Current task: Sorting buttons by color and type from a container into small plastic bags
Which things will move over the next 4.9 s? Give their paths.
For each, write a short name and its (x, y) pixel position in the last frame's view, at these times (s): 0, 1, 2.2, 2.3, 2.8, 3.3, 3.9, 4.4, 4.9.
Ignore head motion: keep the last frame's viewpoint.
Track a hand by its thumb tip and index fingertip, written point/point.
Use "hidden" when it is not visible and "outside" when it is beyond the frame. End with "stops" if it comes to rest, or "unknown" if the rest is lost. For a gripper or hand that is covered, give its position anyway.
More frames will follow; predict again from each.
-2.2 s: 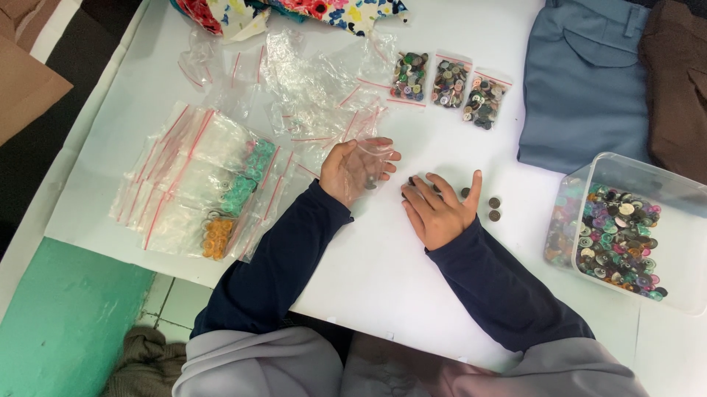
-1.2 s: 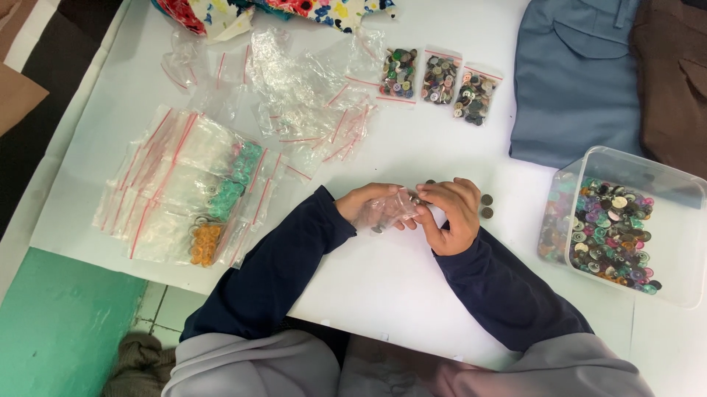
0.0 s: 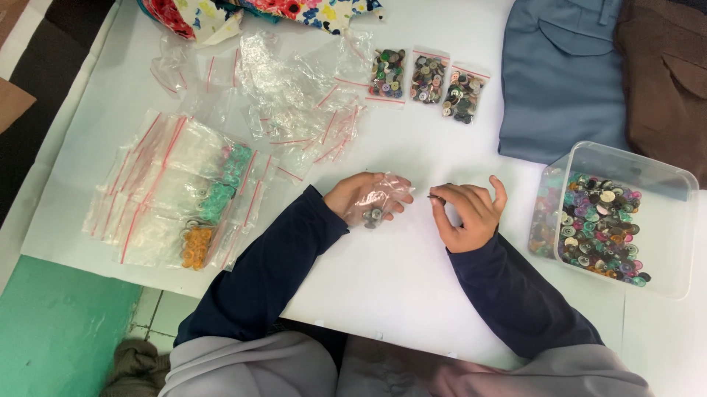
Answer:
small clear zip bag: (379, 200) (381, 195) (424, 202) (427, 213) (426, 206) (414, 183) (434, 215) (432, 215) (425, 204)
dark round button: (478, 196) (478, 196) (478, 196) (478, 196) (476, 198) (475, 199) (463, 212) (467, 210) hidden
left hand: (381, 175)/(408, 184) (374, 167)/(407, 175) (428, 178)/(454, 191) (434, 194)/(457, 204) (431, 184)/(457, 192) (406, 159)/(438, 156) (447, 215)/(465, 202) (443, 212)/(460, 203) (435, 191)/(457, 190)
right hand: (435, 195)/(432, 191) (449, 197)/(446, 184) (484, 201)/(477, 198) (477, 209)/(470, 207) (490, 206)/(478, 198) (485, 208)/(475, 194) (469, 211)/(467, 203) (470, 214)/(474, 210) (467, 212)/(468, 198)

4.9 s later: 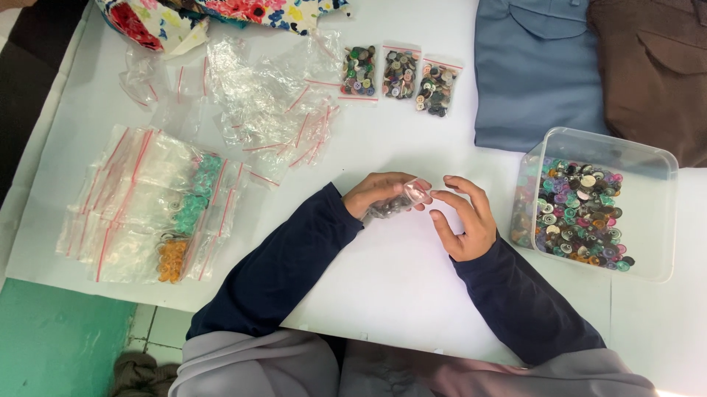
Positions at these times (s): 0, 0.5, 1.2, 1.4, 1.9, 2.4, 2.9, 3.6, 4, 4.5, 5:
small clear zip bag: (395, 201) (394, 187) (427, 205) (435, 198) (432, 191) (436, 196) (438, 201) (435, 196) (436, 196) (439, 204) (442, 198)
left hand: (403, 187)/(427, 185) (390, 168)/(418, 164) (413, 201)/(434, 179) (428, 202)/(427, 198) (432, 217)/(421, 190) (426, 215)/(422, 201) (424, 200)/(422, 194) (424, 202)/(419, 195) (424, 208)/(416, 199) (421, 206)/(419, 202) (420, 202)/(418, 193)

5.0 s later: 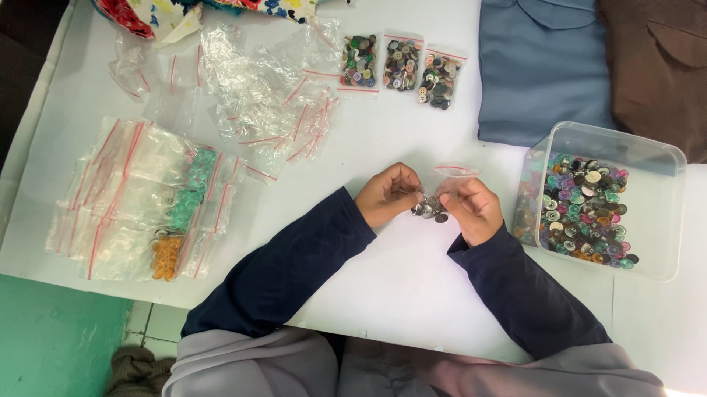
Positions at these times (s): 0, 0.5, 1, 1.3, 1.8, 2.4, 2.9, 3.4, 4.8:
small clear zip bag: (443, 193) (440, 194) (429, 181) (431, 182) (430, 186) (424, 191) (426, 196) (428, 197) (420, 214)
left hand: (420, 198)/(418, 188) (425, 210)/(421, 194) (423, 199)/(418, 189) (424, 203)/(422, 189) (430, 205)/(428, 195) (428, 200)/(426, 194) (429, 212)/(426, 200) (431, 204)/(424, 201) (415, 186)/(417, 202)
right hand: (439, 197)/(441, 187) (437, 201)/(443, 188) (432, 205)/(435, 189) (430, 212)/(433, 186) (428, 210)/(431, 201) (427, 206)/(427, 208) (428, 211)/(429, 209) (431, 202)/(430, 194) (436, 188)/(437, 204)

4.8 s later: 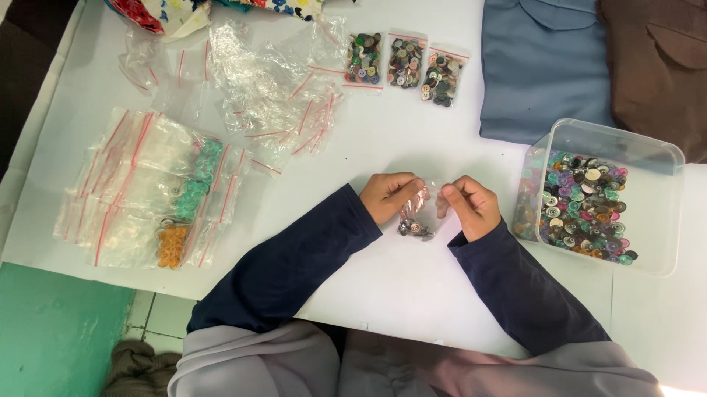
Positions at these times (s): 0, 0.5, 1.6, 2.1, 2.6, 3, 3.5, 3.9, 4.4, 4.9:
small clear zip bag: (422, 212) (421, 212) (154, 223) (178, 200) stops
left hand: (418, 183)/(420, 199) (417, 184)/(412, 207) (85, 258)/(59, 259) (167, 225)/(152, 218) (152, 263)/(146, 257) (155, 257)/(159, 247) (295, 254)/(291, 239) (391, 244)/(389, 220) (609, 255)/(629, 195) (568, 213)/(593, 169)
right hand: (439, 185)/(439, 201) (450, 179)/(444, 206) (154, 214)/(149, 196) (176, 201)/(162, 187) (189, 176)/(172, 165) (195, 184)/(174, 169) (317, 223)/(305, 211) (411, 231)/(404, 219) (616, 210)/(631, 167) (550, 240)/(576, 178)

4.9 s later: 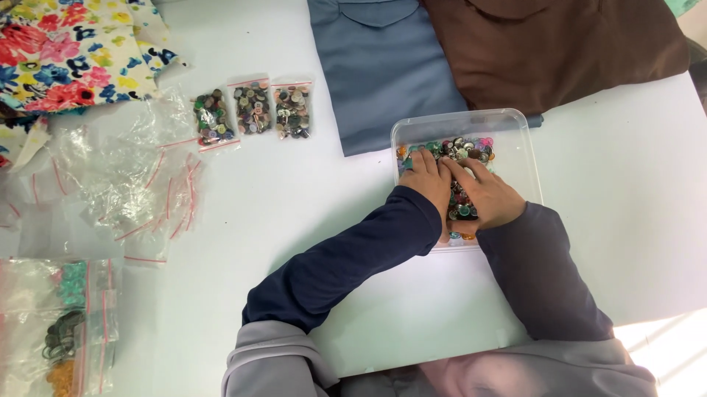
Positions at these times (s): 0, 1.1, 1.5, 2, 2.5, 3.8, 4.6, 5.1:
translucent purple button: hidden hidden hidden hidden hidden hidden (341, 167) (314, 206)
left hand: (442, 197)/(444, 152) (448, 165)/(463, 164) (454, 171)/(463, 172) (462, 175)/(463, 165) (456, 185)/(458, 157) (453, 211)/(448, 176) (343, 171)/(356, 161) (314, 210)/(316, 203)
right hand: (441, 226)/(443, 159) (472, 176)/(470, 155) (465, 182)/(469, 175) (464, 182)/(468, 164) (459, 186)/(462, 172) (457, 186)/(457, 169) (449, 220)/(450, 204) (338, 221)/(329, 214)

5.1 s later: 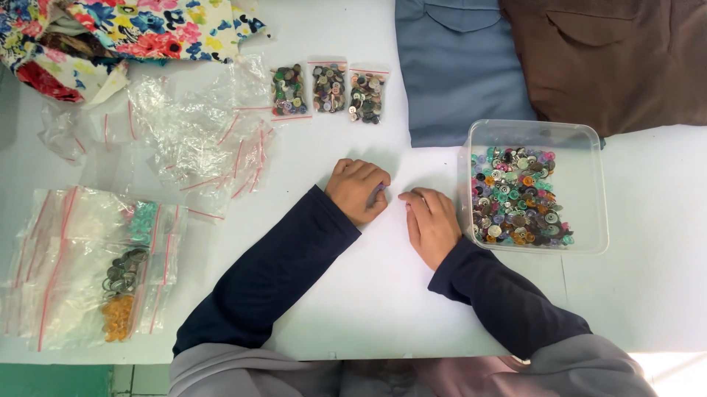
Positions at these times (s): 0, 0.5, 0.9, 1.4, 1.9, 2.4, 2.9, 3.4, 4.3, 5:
translucent purple button: hidden hidden hidden hidden hidden hidden hidden (517, 166) (354, 161) (324, 190)
left hand: (381, 192)/(385, 185) (379, 194)/(384, 187) (380, 196)/(385, 185) (381, 198)/(387, 186) (455, 208)/(460, 191) (476, 170)/(476, 175) (482, 173)/(480, 182) (513, 174)/(515, 166) (356, 165)/(362, 155) (327, 195)/(328, 187)
right hand: (408, 205)/(401, 197) (411, 195)/(404, 185) (406, 196)/(406, 181) (410, 192)/(407, 175) (448, 255)/(447, 263) (494, 198)/(498, 189) (485, 206)/(484, 198) (500, 192)/(504, 184) (522, 204)/(505, 197) (343, 188)/(346, 182)

